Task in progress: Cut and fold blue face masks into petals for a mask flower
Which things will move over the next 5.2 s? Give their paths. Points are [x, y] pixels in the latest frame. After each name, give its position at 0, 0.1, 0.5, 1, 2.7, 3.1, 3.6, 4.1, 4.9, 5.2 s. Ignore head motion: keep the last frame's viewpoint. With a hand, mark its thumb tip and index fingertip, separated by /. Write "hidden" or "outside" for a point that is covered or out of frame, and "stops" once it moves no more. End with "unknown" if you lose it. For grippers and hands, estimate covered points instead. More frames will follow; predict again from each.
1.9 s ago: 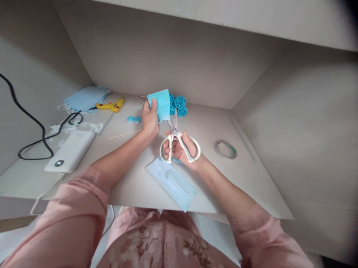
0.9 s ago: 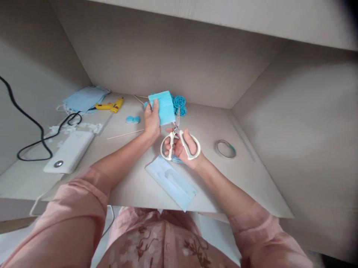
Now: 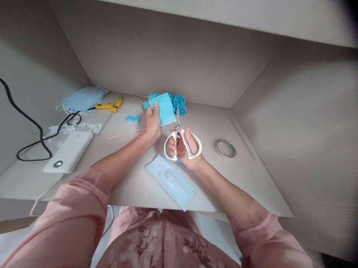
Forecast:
white-handled scissors: [179, 133] [179, 133] [179, 134] [180, 132] [171, 138] [170, 139] [175, 137] [187, 127] [182, 131] [192, 123]
folded bright blue mask piece: [163, 109] [163, 109] [163, 109] [166, 107] [160, 106] [159, 107] [161, 114] [162, 122] [167, 120] [161, 118]
right hand: [186, 122]/[171, 131] [186, 122]/[171, 131] [186, 123]/[170, 131] [184, 125]/[170, 129] [180, 125]/[160, 138] [183, 123]/[160, 140] [189, 123]/[164, 139] [195, 123]/[177, 127] [192, 127]/[173, 132] [198, 115]/[182, 121]

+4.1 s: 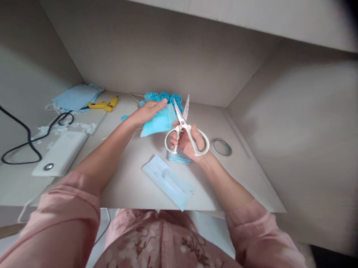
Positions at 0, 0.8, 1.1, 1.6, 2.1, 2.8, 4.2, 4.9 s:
white-handled scissors: [184, 127] [179, 130] [189, 122] [186, 126] [179, 134] [177, 133] [171, 135] [169, 136]
folded bright blue mask piece: [159, 121] [164, 120] [158, 118] [160, 141] stops
left hand: [167, 99]/[166, 108] [174, 93]/[175, 98] [158, 91]/[167, 105] [187, 113]/[194, 117] [179, 121]/[185, 126] [178, 117]/[184, 122] [172, 120]/[177, 123] [167, 114]/[174, 121]
right hand: [192, 123]/[174, 127] [190, 127]/[170, 132] [195, 115]/[179, 121] [187, 120]/[178, 130] [181, 130]/[170, 136] [182, 131]/[170, 139] [174, 129]/[165, 142] [171, 130]/[164, 142]

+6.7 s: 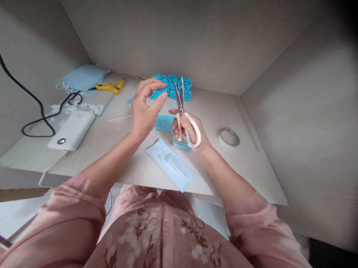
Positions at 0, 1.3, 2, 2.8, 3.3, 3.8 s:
white-handled scissors: [182, 114] [182, 114] [214, 113] [212, 120] stops
left hand: [168, 92]/[165, 88] [166, 85]/[162, 93] [130, 71]/[132, 94] [163, 90]/[162, 94] [162, 91]/[159, 95] [144, 84]/[134, 98]
right hand: [181, 114]/[170, 113] [171, 119]/[175, 110] [224, 103]/[202, 113] [224, 117]/[198, 120] [224, 118]/[198, 122] [223, 120]/[196, 124]

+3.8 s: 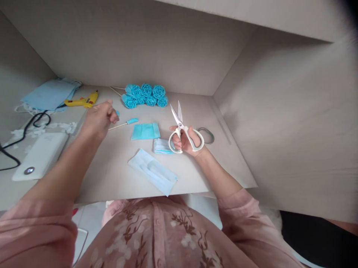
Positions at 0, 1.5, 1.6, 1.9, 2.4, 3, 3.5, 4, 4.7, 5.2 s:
white-handled scissors: [182, 127] [168, 138] stops
left hand: [115, 100]/[106, 114] [150, 135]/[156, 119] [149, 135]/[156, 121] [146, 131]/[150, 122] [151, 136]/[154, 125] [149, 137]/[156, 127] [152, 139]/[157, 130] [153, 134]/[158, 126] [152, 137]/[156, 128] [155, 137]/[158, 127]
right hand: [191, 125]/[171, 131] [172, 141]/[163, 132] stops

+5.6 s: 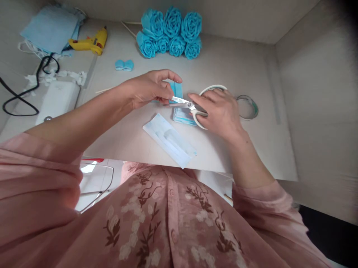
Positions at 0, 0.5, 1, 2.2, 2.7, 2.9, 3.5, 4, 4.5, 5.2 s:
left hand: [175, 97]/[180, 84] [173, 102]/[180, 86] [179, 97]/[182, 83] [175, 101]/[187, 88] [176, 98]/[186, 84] [181, 93]/[185, 82] [177, 98]/[187, 88] [182, 94]/[188, 87] [178, 101]/[188, 88] [179, 99]/[187, 86]

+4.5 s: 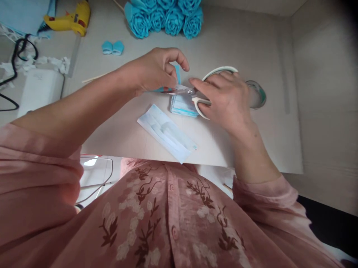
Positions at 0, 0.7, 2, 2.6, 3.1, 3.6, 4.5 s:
white-handled scissors: [193, 92] [192, 94] [195, 91] [232, 63] [225, 73] [215, 78] [225, 68]
left hand: [175, 88]/[187, 72] [177, 87]/[186, 70] [168, 57]/[175, 55] [167, 43]/[167, 54] outside/[180, 41] [214, 49]/[200, 9] [185, 27]/[183, 28]
right hand: [203, 98]/[189, 83] [199, 97]/[190, 84] [201, 95]/[192, 80] [254, 38]/[206, 68] [254, 44]/[197, 84] [238, 52]/[190, 89] [252, 67]/[200, 69]

